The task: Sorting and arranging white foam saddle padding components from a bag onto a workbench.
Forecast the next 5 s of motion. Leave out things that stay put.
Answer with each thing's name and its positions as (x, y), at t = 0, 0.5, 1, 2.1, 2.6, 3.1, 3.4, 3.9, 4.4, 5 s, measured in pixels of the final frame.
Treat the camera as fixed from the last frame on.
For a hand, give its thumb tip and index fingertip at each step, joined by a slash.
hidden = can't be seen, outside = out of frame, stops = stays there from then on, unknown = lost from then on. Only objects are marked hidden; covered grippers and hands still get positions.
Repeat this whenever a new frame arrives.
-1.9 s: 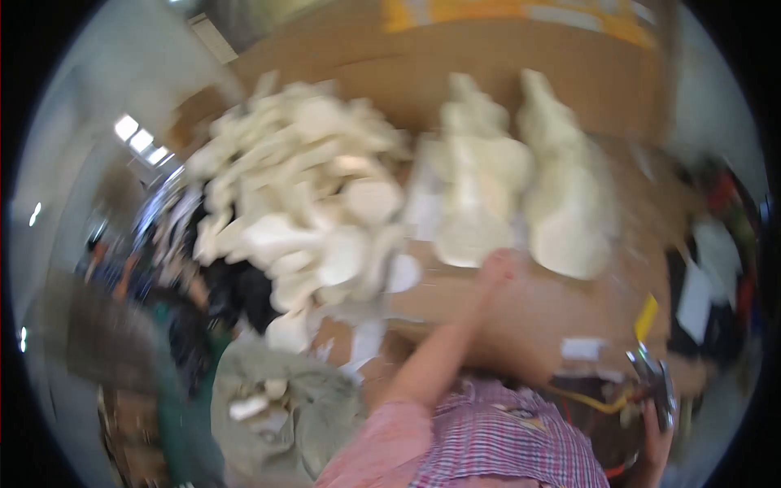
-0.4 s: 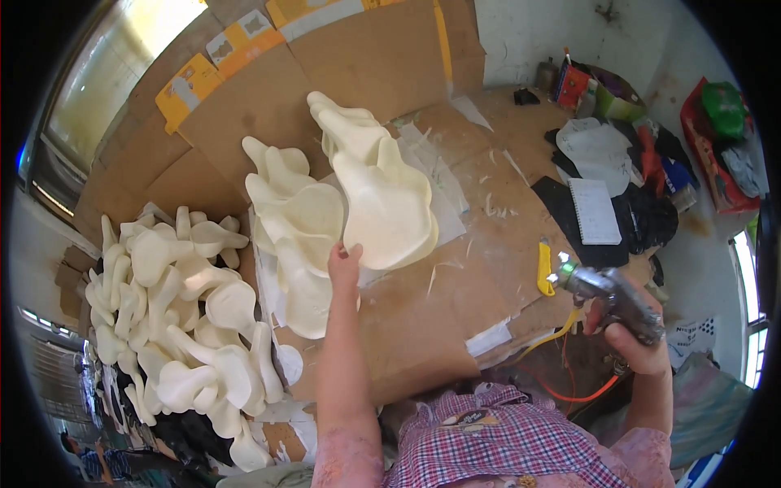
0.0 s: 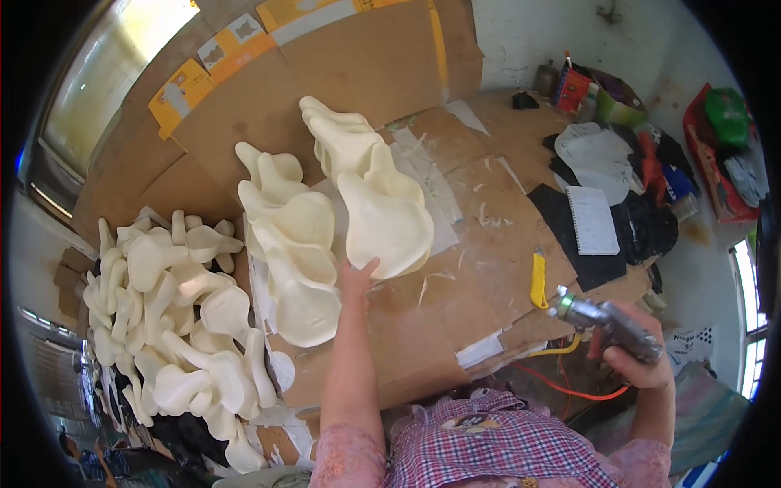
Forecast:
metal spray gun: (610, 325) (598, 337) (487, 403) (401, 324) (355, 287) (338, 272) (344, 287) (324, 237) (325, 215) (346, 232)
white foam saddle pad: (386, 226) (301, 227) (308, 295) (121, 203) hidden hidden hidden hidden hidden hidden
white foam saddle pad: (303, 303) (303, 303) (303, 303) (123, 192) hidden hidden hidden hidden hidden hidden
white foam saddle pad: (299, 220) (299, 220) (299, 220) (299, 220) (304, 220) (226, 267) (269, 239) (99, 213) hidden hidden
white foam saddle pad: hidden hidden hidden (255, 189) (255, 189) (255, 189) (255, 189) (255, 189) (238, 218) (262, 175)
left hand: (374, 258)/(362, 255) (307, 267)/(290, 258) (293, 317)/(280, 308) (144, 256)/(156, 244) (313, 248)/(304, 240) (227, 288)/(227, 276) (258, 256)/(261, 244) (184, 230)/(185, 226) (247, 246)/(241, 240) (269, 197)/(261, 186)
right hand: (601, 361)/(598, 309) (596, 378)/(594, 311) (474, 440)/(476, 382) (387, 352)/(401, 304) (351, 324)/(347, 268) (332, 312)/(329, 258) (341, 314)/(340, 269) (315, 269)/(326, 225) (315, 240)/(325, 206) (336, 250)/(348, 228)

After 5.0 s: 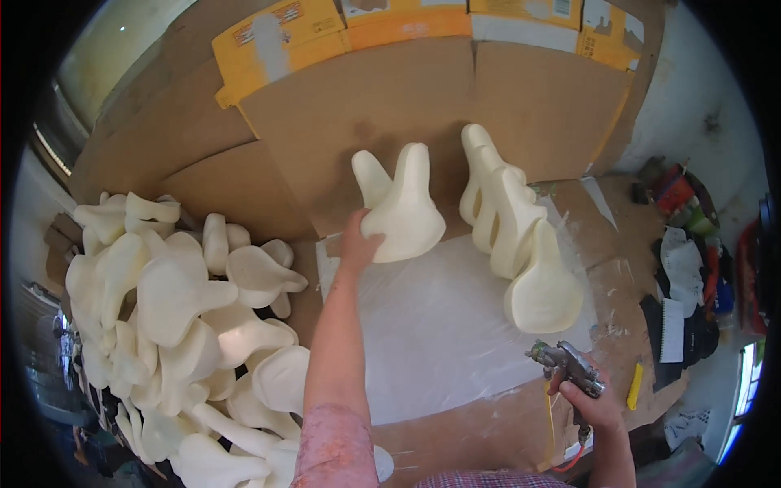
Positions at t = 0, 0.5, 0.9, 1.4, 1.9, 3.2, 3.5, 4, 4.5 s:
metal spray gun: (569, 365) (525, 398) (630, 450) (692, 405) (694, 344) (658, 356) (663, 362) (691, 364) (701, 338)
white foam saddle pad: (373, 183) (127, 168) hidden hidden hidden hidden hidden hidden hidden
white foam saddle pad: (543, 290) (543, 290) (543, 290) (559, 300) (522, 351) (161, 311) stops
white foam saddle pad: (515, 226) (515, 226) (515, 226) (515, 226) (515, 226) (457, 239) (528, 263) (531, 278) (495, 263)
left hand: (385, 237)/(373, 216) (95, 271)/(107, 250) (308, 347)/(296, 330) (503, 291)/(486, 278) (446, 361)/(431, 340) (453, 267)/(437, 268) (467, 273)/(463, 259) (477, 285)/(471, 268) (446, 285)/(435, 264)
right hand: (561, 389)/(561, 354) (523, 417)/(518, 388) (617, 472)/(626, 438) (685, 426)/(690, 396) (693, 368)/(690, 335) (658, 381)/(655, 348) (662, 382)/(661, 349) (693, 386)/(689, 350) (696, 367)/(699, 325)

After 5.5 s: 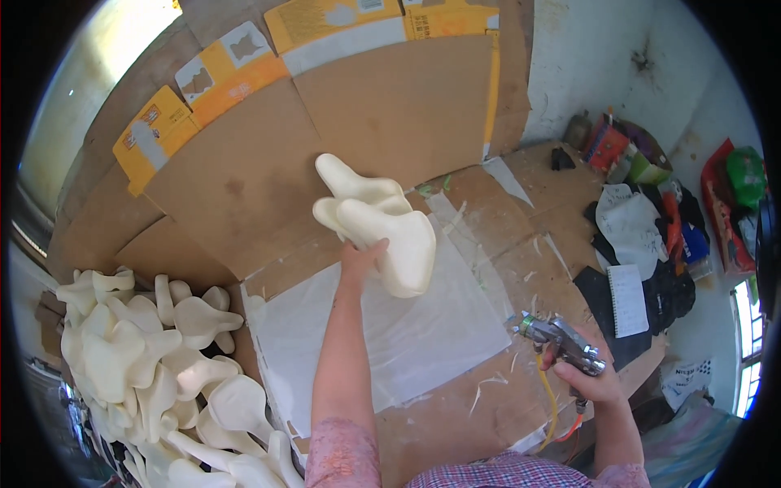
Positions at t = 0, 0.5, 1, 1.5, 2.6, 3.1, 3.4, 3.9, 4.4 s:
metal spray gun: (560, 340) (570, 336) (546, 320) (496, 341) (500, 367) hidden hidden hidden hidden
white foam saddle pad: (364, 189) (364, 189) (345, 210) (44, 288) hidden hidden hidden hidden hidden
left hand: (383, 243)/(363, 232) (132, 331)/(142, 305) (335, 244)/(326, 233) (99, 337)/(104, 318) outside outside outside outside outside
right hand: (559, 371)/(557, 327) (562, 360)/(561, 320) (544, 345)/(541, 309) (496, 364)/(491, 341) (468, 391)/(452, 378) outside outside outside outside

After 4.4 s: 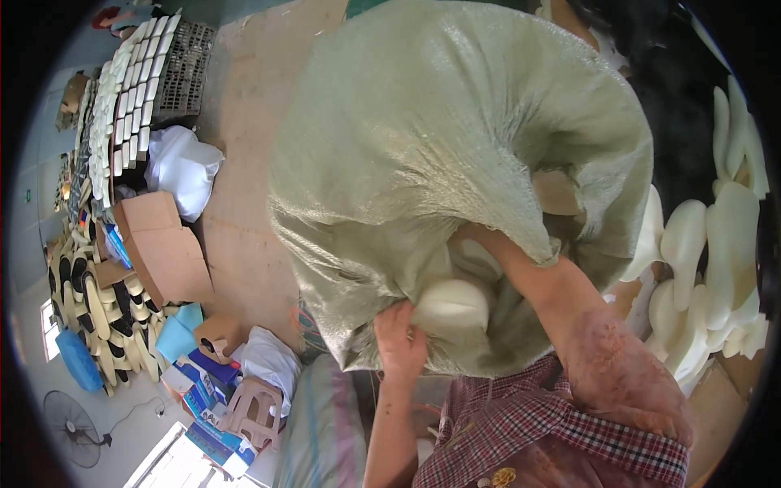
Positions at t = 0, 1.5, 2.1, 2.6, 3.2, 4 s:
stack of white foam saddle pads: hidden (428, 301) (408, 314) (430, 309) (471, 322) outside
left hand: (416, 327)/(410, 304) (416, 327)/(411, 326) (361, 320)/(364, 320) (378, 331)/(364, 327) (457, 337)/(428, 310) outside/(619, 477)
right hand: (457, 256)/(461, 236) (395, 197)/(397, 170) (421, 229)/(424, 206) (424, 236)/(428, 210) (448, 291)/(467, 224) unknown

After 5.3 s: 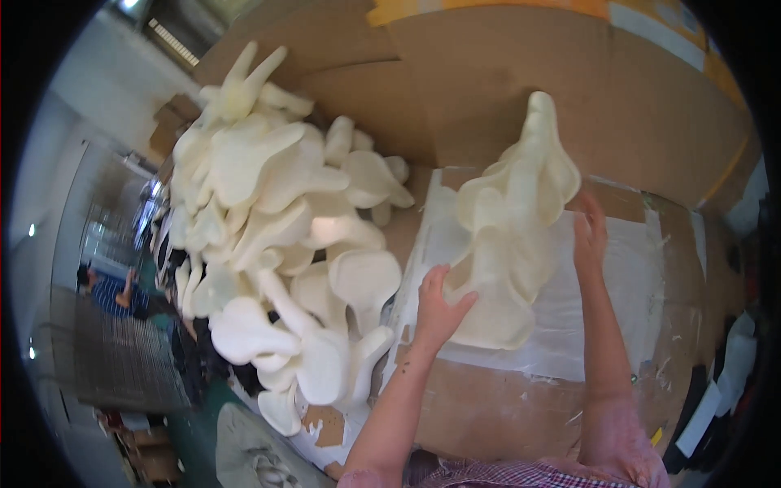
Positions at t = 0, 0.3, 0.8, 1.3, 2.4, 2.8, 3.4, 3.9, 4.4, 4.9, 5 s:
green woven sack: (262, 454) (262, 454) (262, 454) (262, 454) (268, 463) (248, 474) (267, 464) (261, 459) (270, 469) stops
stack of white foam saddle pads: (512, 232) (496, 268) stops
stack of white foam saddle pads: hidden hidden hidden hidden (277, 473) (277, 473) (263, 470) outside outside outside outside
left hand: (470, 296)/(447, 269) (417, 385)/(418, 381) outside outside outside outside (249, 472)/(237, 474) outside outside outside outside
right hand: (578, 214)/(585, 197) (567, 337)/(569, 321) (316, 469)/(313, 467) outside (250, 446)/(246, 441) (217, 423)/(218, 419) (247, 450)/(239, 443) (254, 451)/(244, 457) outside outside outside

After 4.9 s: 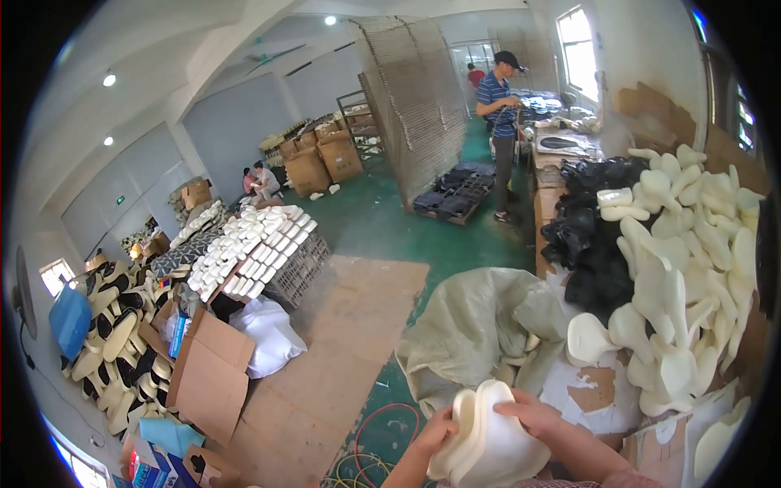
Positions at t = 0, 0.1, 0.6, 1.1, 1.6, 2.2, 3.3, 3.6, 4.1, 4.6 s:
green woven sack: (480, 332) (480, 332) (480, 332) (480, 332) (480, 332) (480, 332) (468, 325) (483, 333) (487, 341) (505, 323)
stack of white foam saddle pads: (488, 439) (495, 448) (625, 449) hidden (682, 484) (682, 484) hidden hidden hidden hidden
white foam saddle pad: hidden hidden hidden hidden hidden hidden (450, 321) (483, 338) (489, 387) (493, 411)
white foam saddle pad: hidden hidden hidden hidden hidden hidden (515, 323) (515, 323) (518, 343) (539, 306)
left hand: (455, 433)/(470, 412) (463, 425)/(476, 402) (634, 408)/(639, 402) (666, 414)/(668, 398) (554, 432)/(551, 427) (475, 404)/(467, 396) (421, 281)/(418, 283) (485, 328)/(481, 320) (494, 389)/(488, 390) (486, 389)/(487, 374)
right hand: (495, 406)/(488, 399) (508, 420)/(500, 409) (638, 444)/(657, 416) unknown

